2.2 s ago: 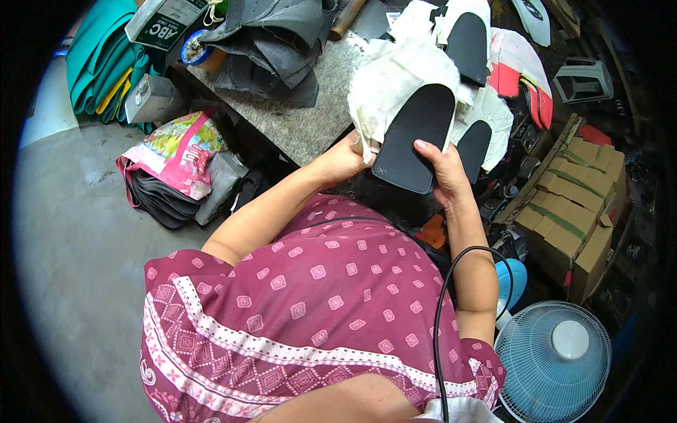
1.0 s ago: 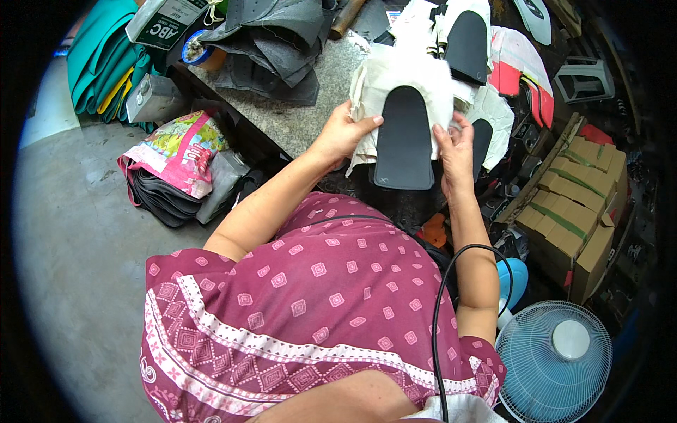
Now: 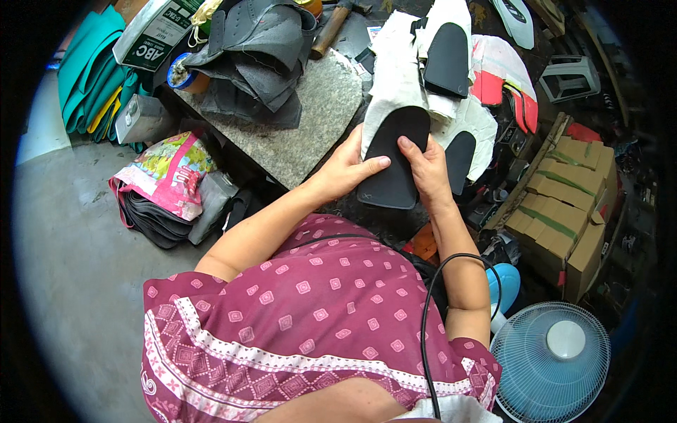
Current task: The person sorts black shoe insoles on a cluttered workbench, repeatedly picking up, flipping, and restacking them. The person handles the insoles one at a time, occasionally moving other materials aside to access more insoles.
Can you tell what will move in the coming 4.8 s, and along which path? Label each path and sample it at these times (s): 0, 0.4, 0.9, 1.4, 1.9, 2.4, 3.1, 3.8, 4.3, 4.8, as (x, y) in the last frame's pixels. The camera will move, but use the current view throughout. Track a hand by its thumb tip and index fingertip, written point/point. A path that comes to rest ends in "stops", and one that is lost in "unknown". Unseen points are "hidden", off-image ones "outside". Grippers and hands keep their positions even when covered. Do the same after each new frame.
bunch of black insoles with folded white fabric: (395, 150) (369, 106) (365, 106) (369, 106) (368, 100) (374, 96) (336, 118) (342, 102) stops
black insoles with spread white fabric: (447, 55) (447, 55) (452, 55) (449, 37) (463, 47) (475, 46) (389, 143) (402, 157) stops
bunch of black insoles with frayed white fabric: hidden hidden hidden hidden (446, 52) (446, 52) (446, 52) (451, 58) (470, 69) (479, 80)
left hand: (387, 158)/(379, 119) (363, 114)/(364, 105) (358, 110)/(359, 104) (364, 111)/(363, 102) (362, 105)/(362, 97) (366, 100)/(367, 93) (330, 124)/(325, 110) (333, 109)/(332, 93) stops
right hand: (401, 137)/(397, 127) (441, 99)/(452, 81) (444, 97)/(454, 69) (424, 50)/(460, 40) (455, 60)/(468, 46) (478, 79)/(491, 60) (378, 182)/(379, 152) (443, 74)/(458, 55) (476, 79)/(485, 58) (476, 103)/(489, 81)

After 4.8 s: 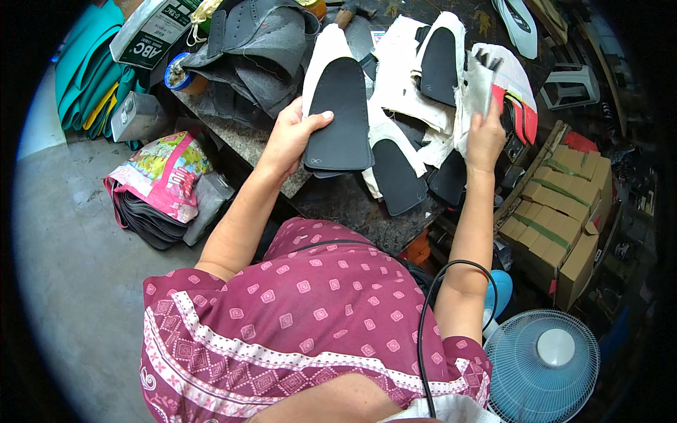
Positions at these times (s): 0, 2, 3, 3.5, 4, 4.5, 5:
bunch of black insoles with folded white fabric: (337, 108) (444, 64) (427, 116) (443, 96) (452, 80) stops
bunch of black insoles with frayed white fabric: (480, 90) (489, 131) (470, 128) (466, 122) (445, 125) (440, 154) (432, 161)
left hand: (330, 114)/(331, 102) (455, 63)/(472, 36) (446, 89)/(455, 62) (435, 126)/(443, 108) (435, 121)/(442, 120) (433, 151)/(436, 125) (424, 162)/(422, 110)
right hand: (476, 113)/(490, 92) (471, 165)/(497, 151) (467, 158)/(488, 132) (470, 156)/(484, 123) (447, 162)/(463, 135) (465, 148)/(486, 118) (449, 143)/(476, 120)

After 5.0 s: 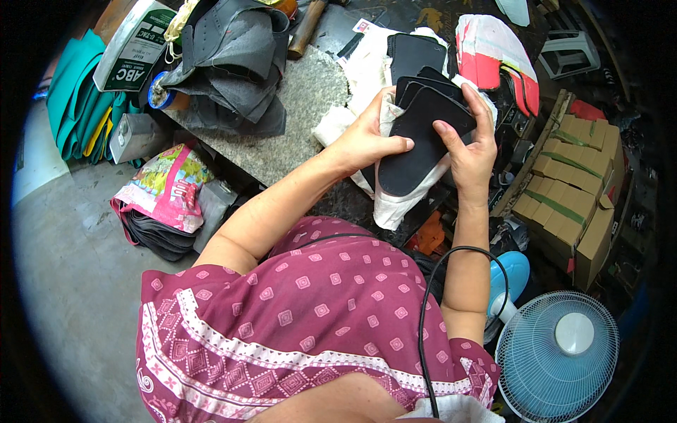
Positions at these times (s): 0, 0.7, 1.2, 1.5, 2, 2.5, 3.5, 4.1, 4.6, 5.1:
bunch of black insoles with frayed white fabric: (420, 142) (415, 151) (429, 162) (426, 157) (425, 136) (424, 130) (397, 159) (392, 164) (416, 141) (407, 139)
left hand: (411, 144)/(405, 91) (410, 144)/(395, 94) (418, 156)/(407, 124) (418, 137)/(399, 77) (415, 132)/(412, 104) (413, 122)/(391, 89) (400, 147)/(400, 116) (398, 139)/(405, 127) (397, 133)/(381, 100) (398, 151)/(395, 119)
right hand: (436, 121)/(462, 93) (447, 135)/(469, 121) (462, 150)/(485, 133) (461, 140)/(481, 123) (450, 126)/(484, 102) (445, 136)/(451, 112) (436, 124)/(435, 99) (427, 130)/(436, 84) (438, 116)/(450, 92) (429, 122)/(443, 94)

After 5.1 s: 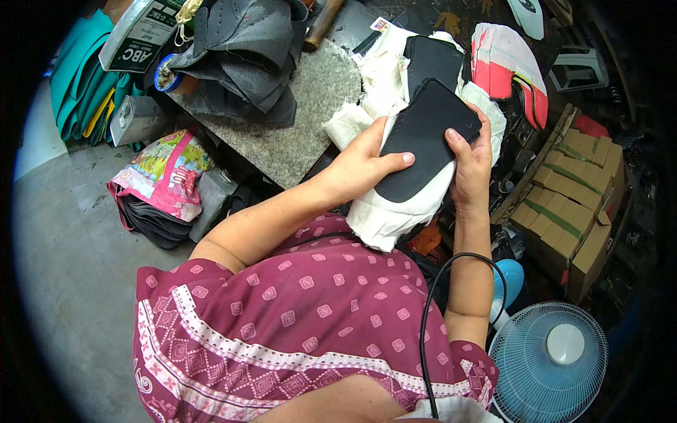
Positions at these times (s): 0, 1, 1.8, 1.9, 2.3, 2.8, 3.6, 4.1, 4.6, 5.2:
bunch of black insoles with frayed white fabric: (422, 145) (416, 123) (416, 106) (417, 108) (424, 159) (406, 192) (466, 96) (444, 93) (441, 90) (436, 87)
left hand: (414, 157)/(411, 122) (399, 162)/(400, 127) (403, 136)/(406, 116) (404, 139)/(407, 117) (396, 174)/(415, 147) (391, 185)/(404, 170) (438, 104)/(431, 65) (420, 93)/(399, 53) (447, 56)/(415, 28) (388, 196)/(393, 187)
right hand: (447, 129)/(463, 102) (444, 115)/(452, 92) (458, 128)/(469, 97) (458, 130)/(471, 98) (478, 148)/(478, 99) (432, 202)/(420, 148) (476, 104)/(478, 93) (458, 94)/(470, 85) (463, 80)/(470, 67) (464, 146)/(459, 147)

